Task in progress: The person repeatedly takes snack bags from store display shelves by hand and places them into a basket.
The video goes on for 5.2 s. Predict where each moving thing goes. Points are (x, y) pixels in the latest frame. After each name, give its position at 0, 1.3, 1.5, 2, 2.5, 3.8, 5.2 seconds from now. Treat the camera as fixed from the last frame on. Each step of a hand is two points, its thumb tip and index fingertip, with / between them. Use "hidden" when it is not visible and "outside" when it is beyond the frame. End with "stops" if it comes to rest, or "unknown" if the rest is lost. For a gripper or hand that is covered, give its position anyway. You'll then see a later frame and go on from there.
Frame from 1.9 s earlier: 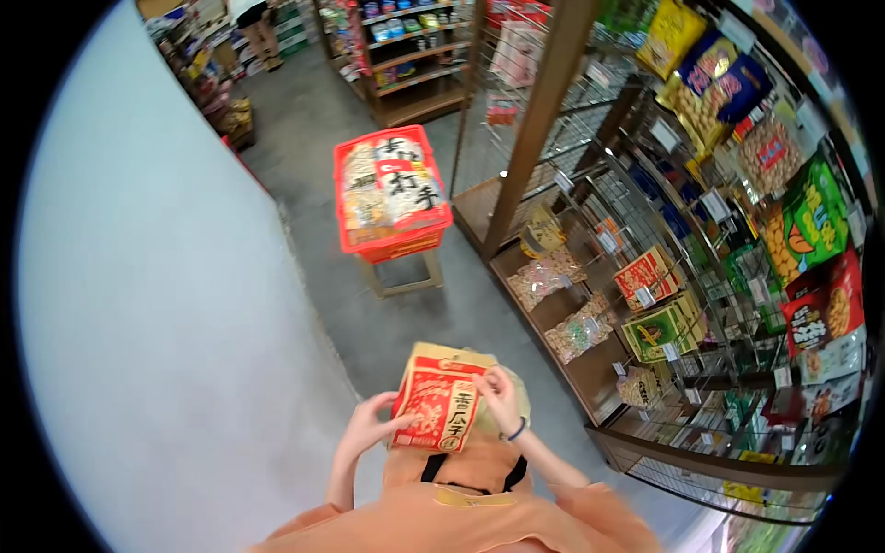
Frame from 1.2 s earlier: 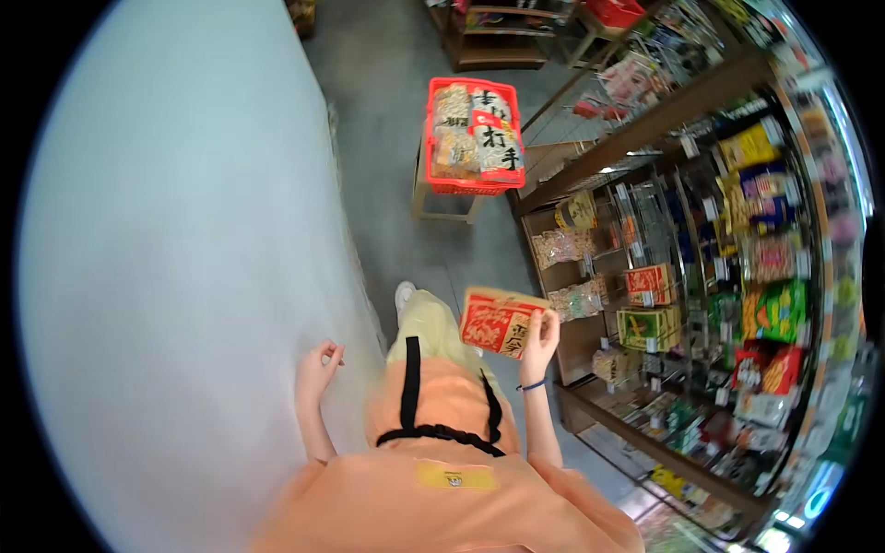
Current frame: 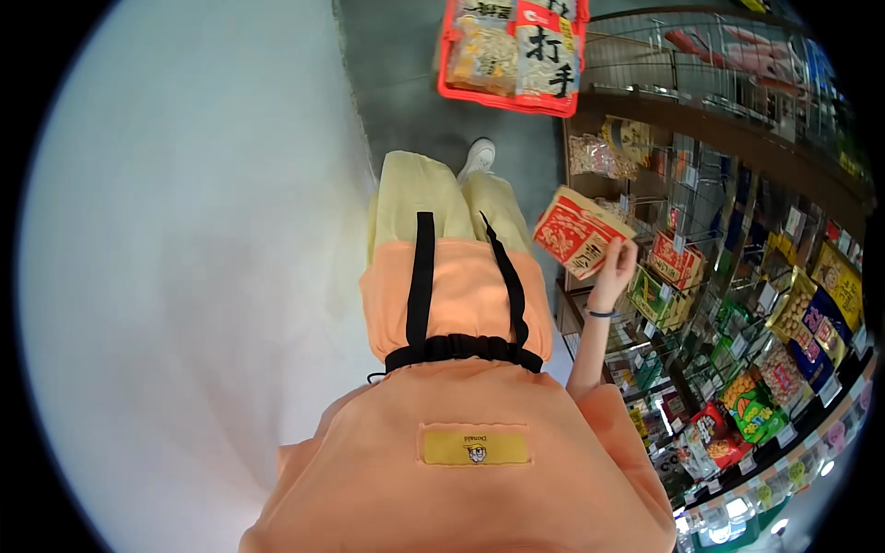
red and tan sunflower seed bag: (581, 232) (527, 188) (536, 187) (551, 184) (538, 126) outside outside
right hand: (617, 242)/(612, 240) (543, 205)/(549, 208) (554, 204)/(560, 207) (598, 206)/(595, 203) (593, 134)/(594, 115) (511, 4)/(518, 11) (492, 158)/(508, 151)

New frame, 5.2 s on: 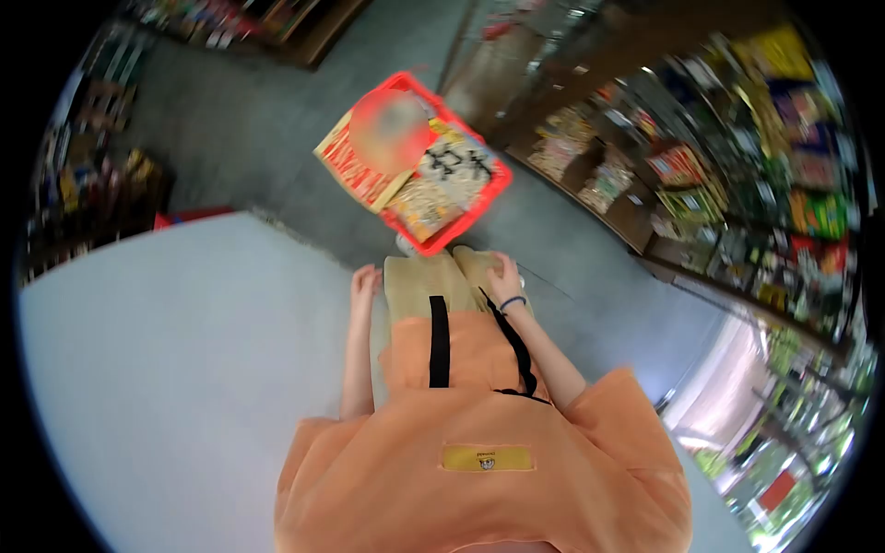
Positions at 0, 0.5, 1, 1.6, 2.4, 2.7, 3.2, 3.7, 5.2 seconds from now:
red and tan sunflower seed bag: (673, 166) (673, 166) (673, 166) (673, 166) (676, 164) (673, 161) (674, 164) (671, 169) (661, 286)
left hand: (374, 272)/(374, 267) (596, 322)/(598, 305) (638, 277)/(637, 270) (665, 150)/(654, 135) (673, 152)/(663, 145) (686, 177)/(685, 161) (658, 161)/(658, 146) (661, 169)/(658, 159) (660, 280)/(643, 278)
right hand: (490, 269)/(494, 253) (586, 358)/(583, 357) (615, 311)/(610, 306) (673, 227)/(673, 221) (666, 184)/(683, 188) (674, 182)/(683, 179) (684, 185)/(692, 187) (687, 186)/(691, 182) (675, 281)/(672, 274)

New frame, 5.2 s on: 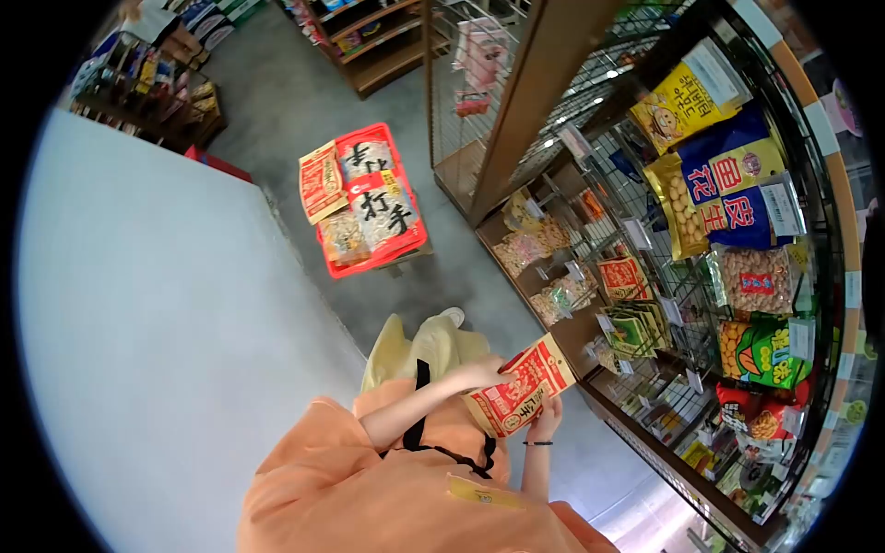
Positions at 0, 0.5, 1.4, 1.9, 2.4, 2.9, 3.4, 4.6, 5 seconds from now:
red and tan sunflower seed bag: (520, 387) (454, 376) (330, 253) (318, 199) (356, 154) (369, 155) (369, 156) (374, 167) (374, 167)
left hand: (515, 378)/(505, 373) (425, 384)/(430, 375) (317, 272)/(320, 272) (306, 218)/(306, 220) (347, 173)/(337, 165) (357, 172)/(346, 160) (356, 179)/(347, 173) (434, 390)/(440, 380) (450, 435)/(457, 423)
right hand: (548, 392)/(549, 385) (489, 366)/(497, 351) (360, 277)/(372, 262) (343, 216)/(354, 207) (383, 168)/(392, 165) (394, 172)/(406, 169) (403, 188)/(413, 187) (472, 440)/(473, 440) (473, 463)/(473, 461)

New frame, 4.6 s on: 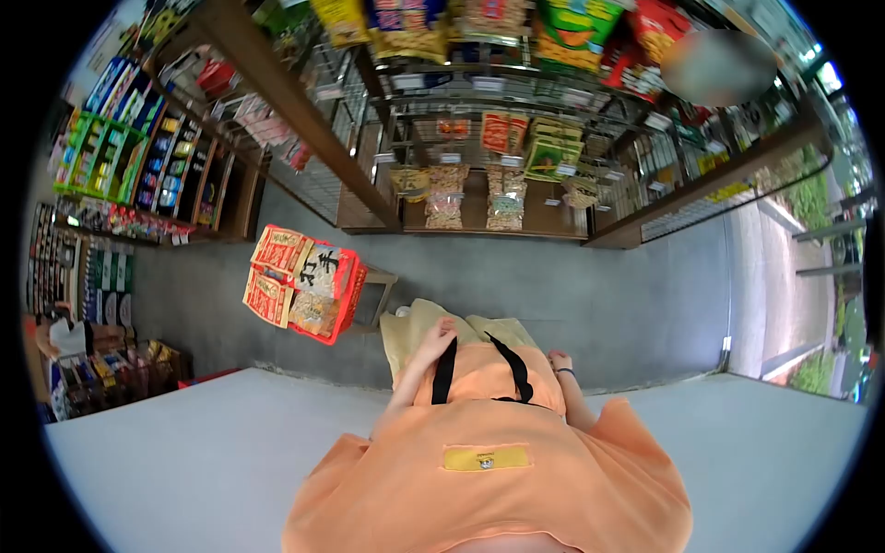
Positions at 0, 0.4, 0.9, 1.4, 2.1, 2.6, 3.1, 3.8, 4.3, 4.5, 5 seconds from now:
red and tan sunflower seed bag: (502, 134) (502, 134) (502, 134) (502, 134) (505, 132) (499, 141) (498, 152) (495, 178) (515, 257) (534, 281) (510, 297)
left hand: (454, 331)/(453, 321) (505, 351)/(502, 338) (494, 308)/(492, 301) (480, 158)/(470, 146) (494, 137)/(486, 117) (489, 145)/(480, 128) (488, 156)/(480, 140) (483, 191)/(472, 173) (504, 259)/(497, 253) (521, 282)/(508, 277) (491, 315)/(483, 310)
right hand: (548, 350)/(550, 350) (569, 365)/(569, 364) (556, 334)/(557, 336) (519, 166)/(524, 158) (525, 137)/(528, 132) (515, 143)/(522, 138) (512, 157)/(521, 152) (516, 196)/(522, 190) (535, 260)/(540, 256) (560, 281)/(567, 276) (540, 292)/(542, 284)

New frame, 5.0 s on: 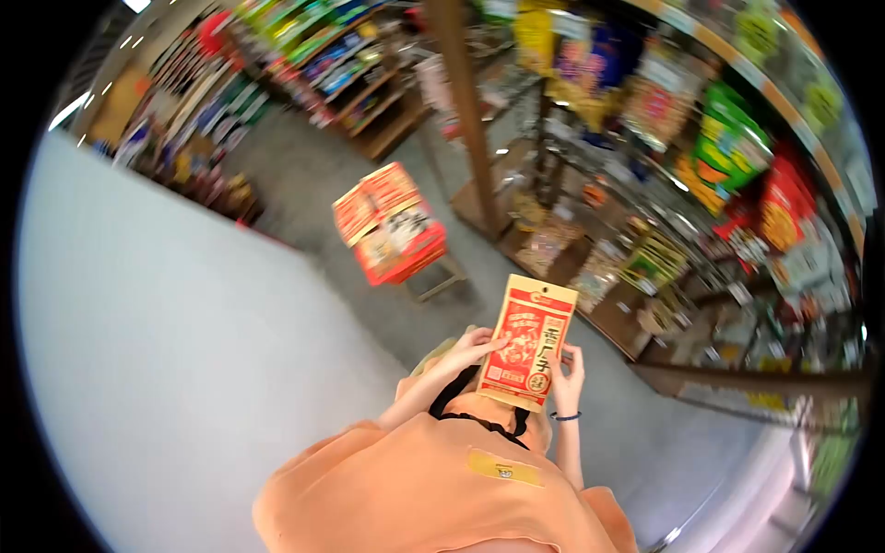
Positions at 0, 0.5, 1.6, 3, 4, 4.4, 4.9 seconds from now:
red and tan sunflower seed bag: (527, 341) (453, 331) (350, 216) (367, 198) (370, 205) stops
left hand: (501, 340)/(500, 336) (429, 337)/(435, 338) (336, 224)/(342, 228) (363, 212)/(361, 218) (365, 298)/(368, 294) (424, 303)/(431, 297) (514, 388)/(524, 377)
right hand: (550, 353)/(558, 349) (483, 331)/(490, 324) (377, 227)/(387, 224) (384, 205)/(395, 201) (478, 327)/(484, 326) (500, 368)/(506, 368) (527, 472)/(527, 471)

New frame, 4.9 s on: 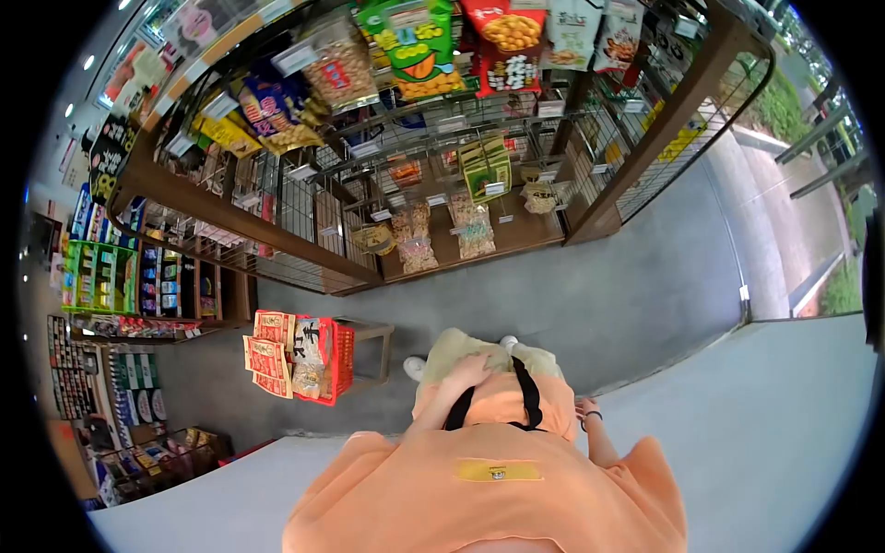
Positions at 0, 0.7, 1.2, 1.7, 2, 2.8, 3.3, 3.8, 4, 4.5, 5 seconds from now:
green and tan sunflower seed bag: (487, 178) (487, 178) (487, 178) (487, 177) (489, 175) (489, 189) (492, 214) (487, 236) (488, 265) (507, 321) (490, 336)
left hand: (488, 368)/(487, 352) (453, 326)/(448, 319) (470, 256)/(469, 256) (474, 184)/(459, 174) (474, 185)/(465, 178) (475, 193)/(471, 188) (475, 211)/(474, 209) (470, 239)/(466, 238) (469, 259)/(465, 262) (472, 314)/(474, 320) (457, 366)/(464, 364)
right hand: (579, 397)/(579, 396) (542, 322)/(542, 320) (537, 246)/(536, 247) (499, 180)/(509, 164) (502, 172)/(503, 161) (505, 178)/(507, 173) (511, 195)/(512, 191) (501, 217)/(503, 213) (495, 239)/(497, 237) (508, 295)/(509, 292) (510, 330)/(508, 321)

